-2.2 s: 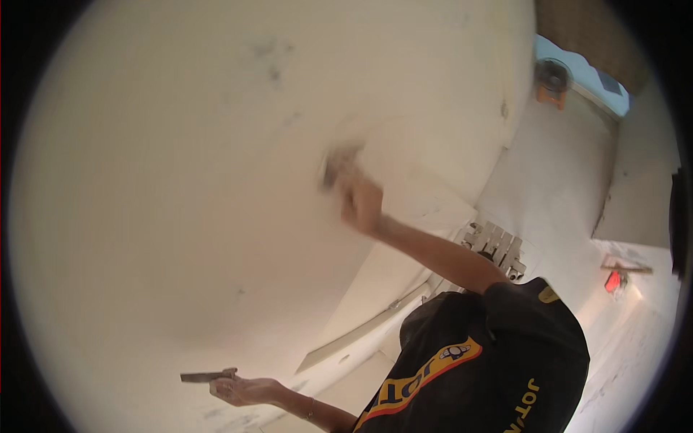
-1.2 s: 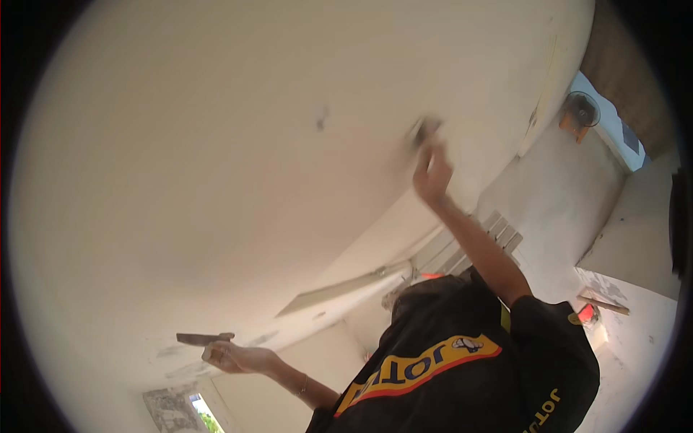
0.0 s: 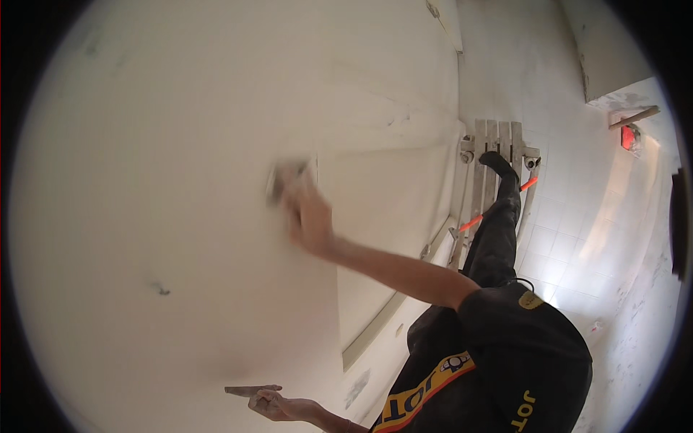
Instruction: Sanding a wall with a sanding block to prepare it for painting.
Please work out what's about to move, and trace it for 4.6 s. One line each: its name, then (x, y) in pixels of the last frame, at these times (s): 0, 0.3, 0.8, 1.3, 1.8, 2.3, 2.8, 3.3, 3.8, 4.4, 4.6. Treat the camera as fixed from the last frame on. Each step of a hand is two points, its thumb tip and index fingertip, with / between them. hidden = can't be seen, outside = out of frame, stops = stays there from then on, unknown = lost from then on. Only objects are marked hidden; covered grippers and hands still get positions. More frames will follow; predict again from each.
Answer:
folded sandpaper pad: (289, 181) (294, 185) (303, 174) (279, 152) (296, 109) (296, 145) (268, 112) (249, 160) (330, 106) (371, 108) (305, 168)
metal scraper: (252, 391) (245, 367) (250, 362) (259, 335) (247, 320) (245, 337) (247, 297) (249, 285) (266, 268) (312, 252) (318, 270)
left hand: (258, 395)/(267, 394) (253, 371)/(262, 370) (264, 358)/(268, 362) (267, 337)/(272, 343) (259, 320)/(268, 330) (254, 332)/(264, 339) (253, 295)/(264, 308) (255, 284)/(267, 297) (279, 262)/(281, 286) (329, 250)/(324, 266) (330, 271)/(325, 282)
right hand: (299, 207)/(291, 179) (306, 210)/(298, 182) (310, 196)/(299, 189) (298, 171)/(284, 155) (304, 143)/(292, 129) (301, 171)/(278, 149) (289, 136)/(278, 122) (275, 173)/(266, 166) (340, 123)/(334, 119) (369, 128)/(367, 119) (324, 180)/(315, 172)

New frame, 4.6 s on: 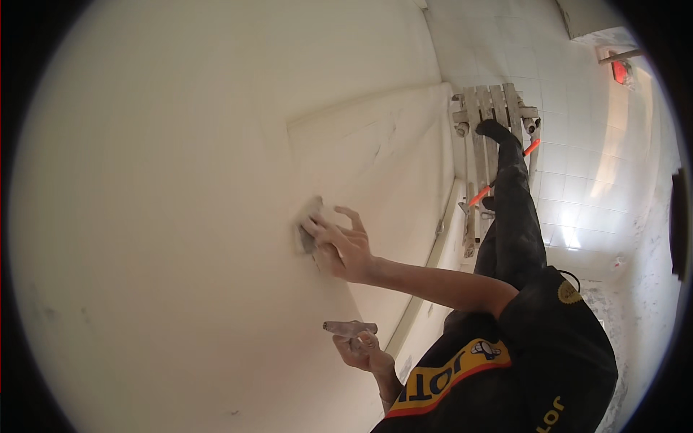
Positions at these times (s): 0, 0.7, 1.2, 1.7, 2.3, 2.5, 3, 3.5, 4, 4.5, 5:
folded sandpaper pad: (311, 226) (308, 222) (293, 219) (327, 277) (345, 307) (354, 324) (351, 314) (372, 347) (394, 313) (349, 331) (365, 346)
metal scraper: (350, 328) (359, 351) (357, 355) (355, 360) (357, 393) (356, 395) (360, 396) (357, 399) (356, 397) (349, 405) (352, 406)
left hand: (361, 332)/(357, 331) (370, 355)/(364, 351) (367, 360)/(363, 355) (363, 363)/(362, 361) (364, 390)/(365, 386) (363, 396)/(365, 392) (364, 397)/(368, 394) (362, 397)/(364, 395) (361, 398)/(365, 393) (352, 405)/(358, 400) (354, 406)/(361, 399)
right hand: (332, 231)/(321, 229) (322, 232)/(317, 235) (312, 232)/(307, 232) (336, 273)/(330, 275) (355, 308)/(347, 302) (367, 329)/(365, 334) (358, 322)/(358, 323) (384, 355)/(373, 350) (392, 317)/(395, 312) (360, 338)/(356, 344) (376, 346)/(368, 351)

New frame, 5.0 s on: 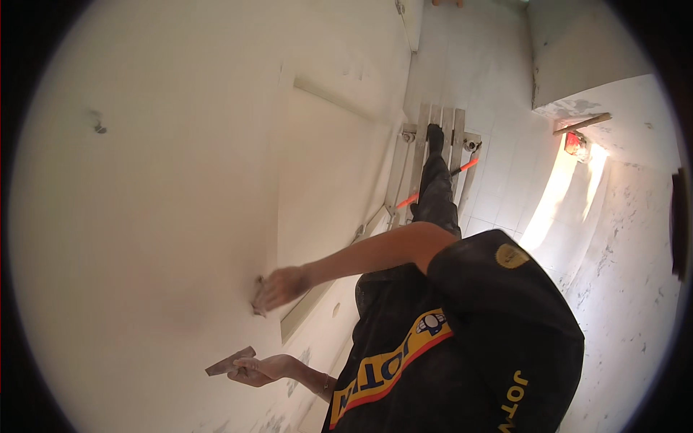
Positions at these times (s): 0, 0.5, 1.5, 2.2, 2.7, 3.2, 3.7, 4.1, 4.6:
folded sandpaper pad: (260, 296) (222, 208) (324, 92) (351, 95) (309, 96) (336, 91) (345, 93) (336, 93) (331, 95)
metal scraper: (230, 362) (225, 333) (216, 206) (248, 195) (269, 161) (277, 143) (275, 154) (281, 162) (285, 168)
left hand: (232, 361)/(244, 357) (229, 336)/(239, 334) (240, 197)/(245, 206) (260, 187)/(255, 197) (281, 158)/(270, 178) (295, 138)/(276, 160) (289, 151)/(278, 177) (287, 161)/(284, 180) (293, 164)/(287, 187)
right hand: (274, 299)/(263, 303) (241, 225)/(226, 225) (326, 103)/(327, 100) (342, 102)/(341, 102) (326, 103)/(326, 103) (339, 98)/(340, 97) (344, 104)/(345, 100) stops

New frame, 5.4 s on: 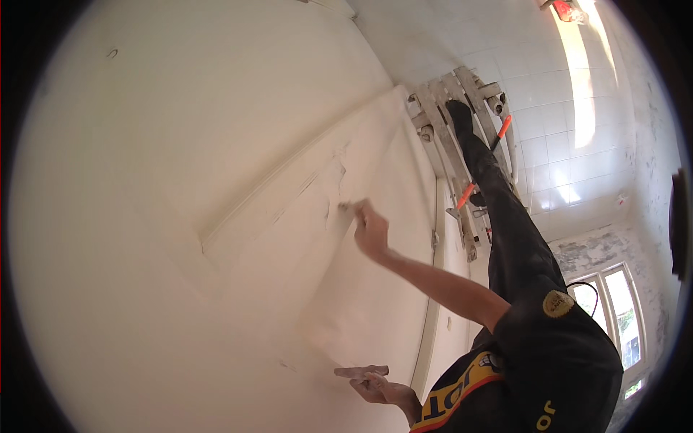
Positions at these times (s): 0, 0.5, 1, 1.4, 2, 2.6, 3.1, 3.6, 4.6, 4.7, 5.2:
folded sandpaper pad: (348, 208) (333, 228) (358, 182) (328, 188) (360, 151) (317, 169) (358, 162) (357, 157) (350, 144) (347, 156) (345, 201)
metal scraper: (362, 372) (362, 365) (365, 365) (360, 371) (373, 369) (373, 368) (378, 356) (384, 356) (393, 351) stops
left hand: (366, 370)/(370, 369) (367, 369)/(370, 366) (368, 366)/(370, 363) (365, 372)/(366, 367) (376, 373)/(372, 366) (376, 370)/(383, 371) (385, 357)/(387, 362) (389, 356)/(392, 362) (398, 351)/(400, 356) stops
right hand: (359, 213)/(357, 213) (350, 224)/(346, 225) (364, 190)/(360, 189) (337, 193)/(338, 192) (358, 156)/(360, 158) (337, 168)/(337, 163) (361, 166)/(363, 161) (360, 159)/(362, 157) (354, 153)/(356, 152) (357, 161)/(360, 160) (355, 205)/(355, 204)

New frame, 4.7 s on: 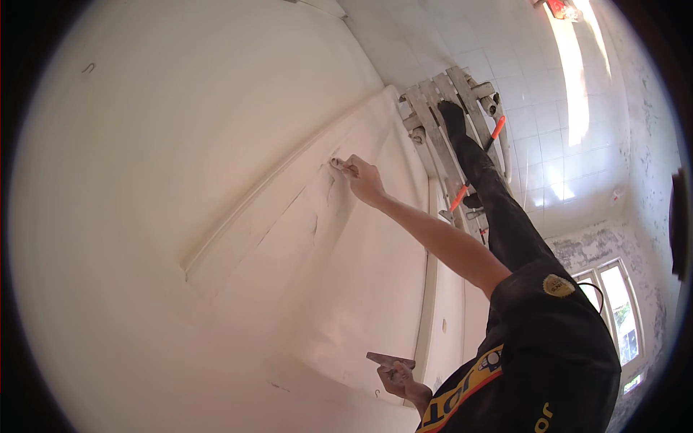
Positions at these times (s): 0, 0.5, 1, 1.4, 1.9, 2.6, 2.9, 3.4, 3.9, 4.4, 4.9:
folded sandpaper pad: (338, 165) (336, 212) (309, 189) (304, 195) (276, 223) (335, 151) (349, 134) (325, 185) (341, 209) (338, 207) (349, 200)
metal scraper: (391, 362) (391, 361) (396, 357) (397, 353) (390, 347) (411, 314) (419, 316) (414, 310) (422, 320) (431, 322) (432, 326)
left hand: (397, 361)/(397, 364) (396, 360)/(397, 364) (401, 358)/(402, 361) (403, 351)/(404, 354) (396, 347)/(398, 351) (413, 316)/(417, 323) (420, 316)/(423, 323) (416, 310)/(421, 318) (425, 318)/(429, 326) (429, 322)/(434, 330) (432, 326)/(437, 333)
right hand: (348, 170)/(351, 168) (347, 216)/(347, 215) (321, 193)/(320, 195) (321, 192)/(316, 190) (293, 228)/(283, 217) (345, 154)/(345, 152) (358, 134)/(358, 134) (336, 186)/(335, 188) (351, 209)/(347, 204) (345, 210)/(346, 214) (357, 205)/(356, 206)

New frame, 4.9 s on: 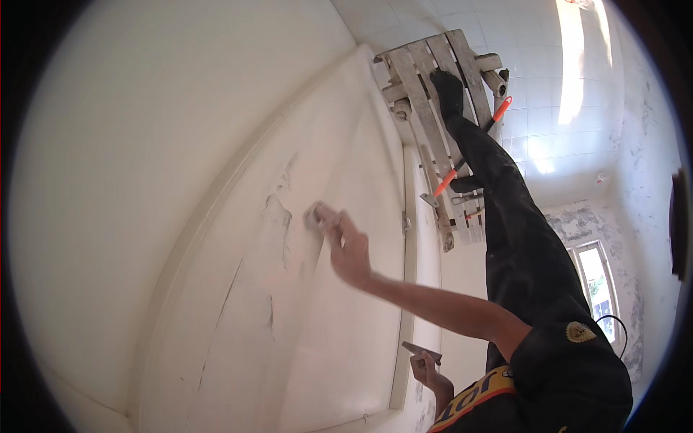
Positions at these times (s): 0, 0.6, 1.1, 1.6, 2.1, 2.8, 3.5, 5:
folded sandpaper pad: (321, 216) (315, 212) (392, 340) (392, 385) (379, 399) outside outside outside
metal scraper: (422, 352) (421, 358) (391, 374) (394, 393) (378, 396) outside (357, 393) outside
left hand: (423, 353)/(428, 359) (421, 359)/(428, 364) (388, 377)/(392, 376) (403, 394)/(396, 392) (385, 397)/(381, 394) outside (360, 396)/(348, 390) outside
right hand: (332, 223)/(331, 224) (326, 219)/(325, 222) (402, 327)/(399, 330) (397, 376)/(398, 375) (379, 399)/(379, 398) outside outside outside

